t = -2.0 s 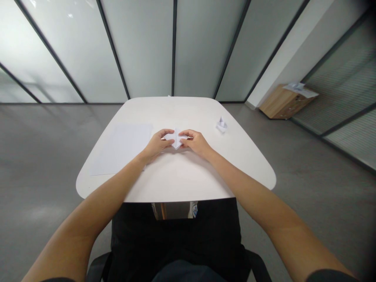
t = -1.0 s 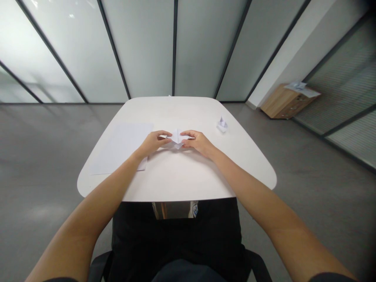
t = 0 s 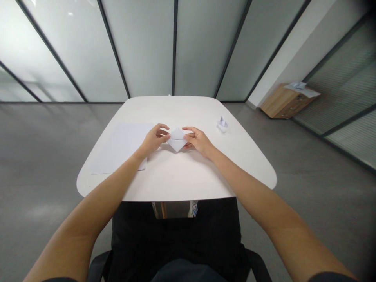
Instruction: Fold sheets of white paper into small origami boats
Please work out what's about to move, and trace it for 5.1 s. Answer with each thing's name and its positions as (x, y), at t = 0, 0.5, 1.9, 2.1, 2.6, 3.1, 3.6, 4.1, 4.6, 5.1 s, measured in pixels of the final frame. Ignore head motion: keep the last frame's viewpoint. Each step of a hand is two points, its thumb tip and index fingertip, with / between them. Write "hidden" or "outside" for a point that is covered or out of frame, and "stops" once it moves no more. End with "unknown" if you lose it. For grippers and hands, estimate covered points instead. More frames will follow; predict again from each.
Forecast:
folded white paper boat: (177, 140) (179, 139) (179, 134) (179, 138) (179, 138) (178, 137) (178, 138) (178, 145) (178, 147) (178, 148)
left hand: (171, 137)/(169, 130) (169, 139)/(175, 133) (172, 137)/(174, 129) (171, 137)/(173, 132) (169, 134)/(172, 133) (171, 135)/(169, 132) (170, 137)/(169, 136) (167, 145)/(170, 144) (166, 145)/(169, 146) (166, 146)/(167, 149)
right hand: (183, 138)/(182, 130) (184, 135)/(184, 134) (186, 136)/(184, 129) (186, 135)/(184, 131) (185, 139)/(183, 133) (187, 136)/(185, 133) (184, 136)/(187, 135) (186, 143)/(185, 143) (188, 143)/(186, 144) (188, 144)/(187, 145)

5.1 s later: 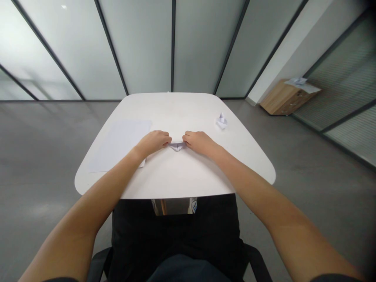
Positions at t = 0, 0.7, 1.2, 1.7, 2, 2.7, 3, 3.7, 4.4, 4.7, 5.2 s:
left hand: (165, 143)/(166, 147) (169, 144)/(166, 146) (173, 147)/(176, 147) (169, 148)/(175, 148) (170, 148)/(175, 148) (175, 152)/(177, 149) (175, 154)/(178, 147) (179, 159)/(178, 146) (178, 160)/(179, 146) (176, 161)/(178, 146) (173, 156)/(178, 146)
right hand: (187, 141)/(186, 143) (189, 145)/(183, 143) (188, 146)/(180, 144) (183, 146)/(179, 147) (182, 146)/(178, 147) (184, 147)/(179, 148) (187, 150)/(178, 147) (187, 150)/(176, 147) (189, 152)/(179, 148) stops

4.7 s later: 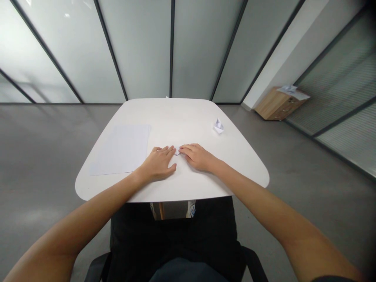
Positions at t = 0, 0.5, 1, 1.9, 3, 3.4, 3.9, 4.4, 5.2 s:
folded white paper boat: (177, 151) (177, 151) (175, 150) (176, 146) (175, 142) (175, 144) (173, 141) (174, 144) (174, 146)
left hand: (175, 165)/(177, 150) (172, 160)/(177, 150) (172, 152)/(173, 147) (172, 147)/(173, 141) (174, 142)/(173, 136) (172, 139)/(173, 138) (177, 148)/(172, 136) (176, 151)/(173, 139) (174, 143)/(174, 144)
right hand: (186, 156)/(178, 152) (186, 155)/(178, 152) (183, 149)/(178, 148) (181, 147)/(180, 143) (179, 144)/(179, 136) (179, 144)/(176, 140) (179, 144)/(179, 136) (176, 148)/(177, 145) (177, 144)/(177, 144)

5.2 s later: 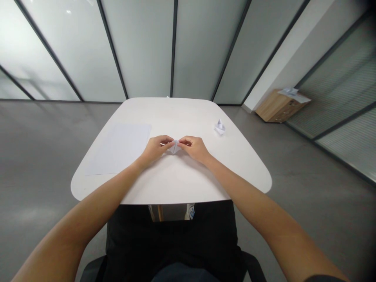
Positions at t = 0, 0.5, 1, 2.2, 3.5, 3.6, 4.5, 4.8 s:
left hand: (175, 143)/(175, 144) (173, 139)/(172, 140) (167, 135)/(166, 136) (176, 154)/(175, 141) (176, 156)/(178, 145) (177, 158)/(178, 145) (175, 146)/(171, 143) (175, 145)/(172, 144)
right hand: (178, 144)/(177, 144) (179, 143)/(179, 142) (183, 141)/(184, 140) (180, 144)/(180, 140) (179, 150)/(178, 149) (179, 150)/(178, 150) (178, 148)/(178, 135) (178, 146)/(179, 136)

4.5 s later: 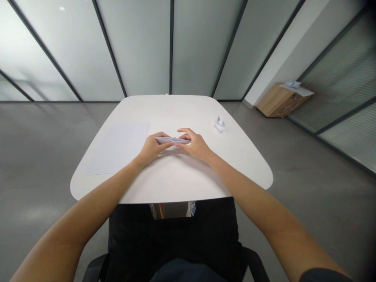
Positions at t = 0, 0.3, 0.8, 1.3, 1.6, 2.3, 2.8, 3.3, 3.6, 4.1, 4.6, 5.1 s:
folded white paper boat: (174, 140) (174, 141) (174, 141) (173, 144) (174, 146) (174, 146) (210, 119) (211, 122) stops
white paper sheet: (119, 146) (119, 146) (119, 146) (119, 146) (119, 146) (119, 146) (119, 146) (119, 146) (119, 146) (118, 147) (134, 149) (147, 152)
left hand: (174, 144)/(170, 141) (174, 143)/(170, 142) (170, 146)/(168, 135) (161, 144)/(163, 144) (164, 145)/(166, 145) (155, 139)/(158, 137) (149, 135)/(151, 132) (147, 137)/(149, 136) (137, 134)/(136, 130) (125, 139)/(111, 130) (126, 138)/(118, 132) (146, 139)/(136, 138)
right hand: (177, 146)/(177, 133) (177, 144)/(177, 134) (179, 147)/(177, 136) (186, 148)/(183, 145) (184, 147)/(183, 148) (188, 147)/(185, 144) (216, 125)/(214, 125) (218, 127)/(217, 126) (215, 126)/(214, 121) (196, 136)/(193, 134) (193, 139)/(190, 138) (177, 146)/(176, 142)

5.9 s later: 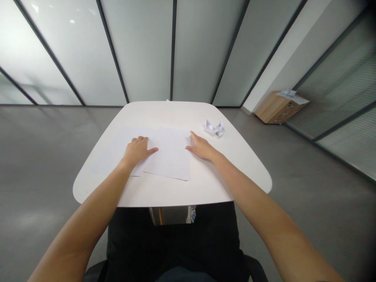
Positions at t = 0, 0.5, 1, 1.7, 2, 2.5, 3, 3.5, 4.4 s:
white paper sheet: (167, 152) (171, 150) (177, 147) (177, 142) (176, 141) (177, 143) (178, 151) (174, 160) (174, 153)
left hand: (157, 148)/(148, 142) (158, 146)/(154, 140) (159, 144)/(155, 142) (159, 146)/(156, 141) (158, 145)/(155, 142) (157, 141)/(157, 137) (155, 142)/(157, 142) (162, 145)/(165, 145) (169, 142)/(167, 140)
right hand: (187, 148)/(189, 132) (191, 143)/(192, 128) (193, 139)/(196, 130) (194, 142)/(197, 138) (194, 142)/(196, 138) (195, 141)/(195, 139) (196, 140)/(195, 138) (193, 145)/(188, 143) (186, 138)/(189, 140)

